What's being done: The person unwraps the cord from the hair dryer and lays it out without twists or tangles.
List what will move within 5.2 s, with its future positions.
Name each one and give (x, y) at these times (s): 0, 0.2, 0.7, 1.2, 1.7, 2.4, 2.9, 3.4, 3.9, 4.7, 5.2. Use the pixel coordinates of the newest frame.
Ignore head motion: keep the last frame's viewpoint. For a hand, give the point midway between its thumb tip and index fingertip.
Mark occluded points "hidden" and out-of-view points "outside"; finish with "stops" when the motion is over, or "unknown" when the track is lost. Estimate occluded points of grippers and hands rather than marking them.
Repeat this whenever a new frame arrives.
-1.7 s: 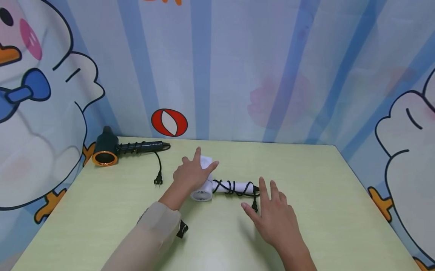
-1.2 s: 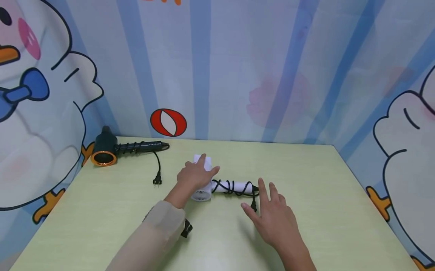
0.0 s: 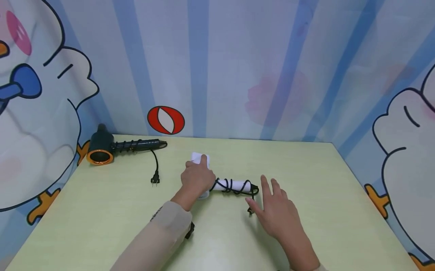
white hair dryer with black cord: (217, 184) (218, 185) (218, 184) (218, 184) (217, 184) (214, 179) (213, 178) (212, 183) (211, 188) (208, 181) (208, 178)
left hand: (208, 162) (207, 163) (206, 162) (206, 162) (206, 162) (204, 156) (204, 154) (206, 156) (206, 158) (201, 154) (200, 152)
right hand: (252, 182) (248, 182) (242, 193) (245, 197) (245, 198) (253, 198) (260, 191) (265, 184) (265, 176) (264, 180) (263, 186)

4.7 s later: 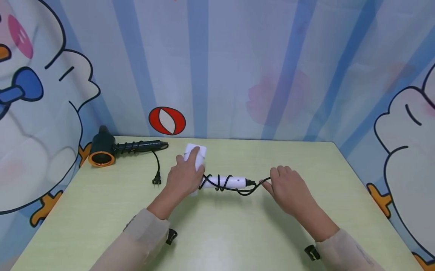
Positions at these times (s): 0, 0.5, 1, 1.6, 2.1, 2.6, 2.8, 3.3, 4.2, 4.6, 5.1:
right hand: (266, 180) (265, 186) (263, 190) (269, 185) (268, 183) (266, 175) (268, 167) (269, 164) (271, 168) (269, 174) (269, 179)

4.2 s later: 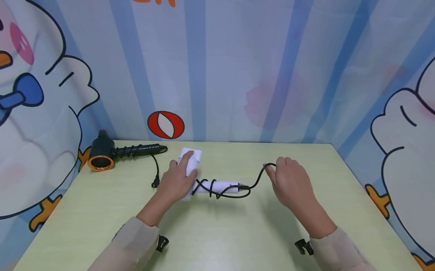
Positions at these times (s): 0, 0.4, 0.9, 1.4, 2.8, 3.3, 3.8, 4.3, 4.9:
right hand: (269, 170) (267, 176) (267, 180) (266, 186) (265, 193) (266, 191) (265, 184) (263, 183) (263, 178)

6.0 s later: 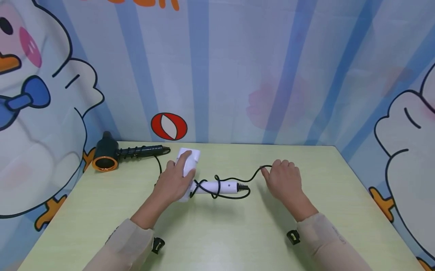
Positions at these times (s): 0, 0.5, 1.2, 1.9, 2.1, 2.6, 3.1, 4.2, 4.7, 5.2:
white hair dryer with black cord: (201, 187) (200, 188) (200, 188) (198, 188) (199, 188) (196, 190) (196, 190) (193, 188) stops
right hand: (266, 170) (267, 167) (268, 165) (269, 167) (268, 166) (266, 164) (264, 167) (273, 183) (267, 196) (263, 206)

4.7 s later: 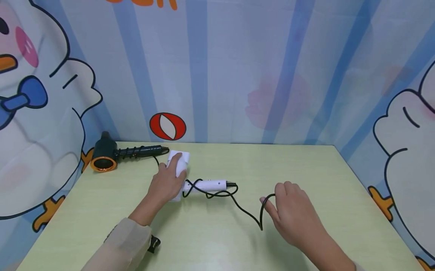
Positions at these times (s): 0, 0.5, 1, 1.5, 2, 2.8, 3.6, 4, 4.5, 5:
right hand: (266, 196) (263, 206) (263, 208) (266, 204) (269, 196) (270, 189) (270, 179) (268, 177) (269, 176) (278, 178)

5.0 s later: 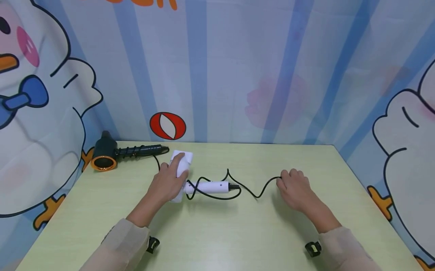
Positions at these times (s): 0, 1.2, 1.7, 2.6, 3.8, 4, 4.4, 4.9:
right hand: (277, 178) (295, 186) (293, 188) (276, 166) (247, 171) (251, 174) stops

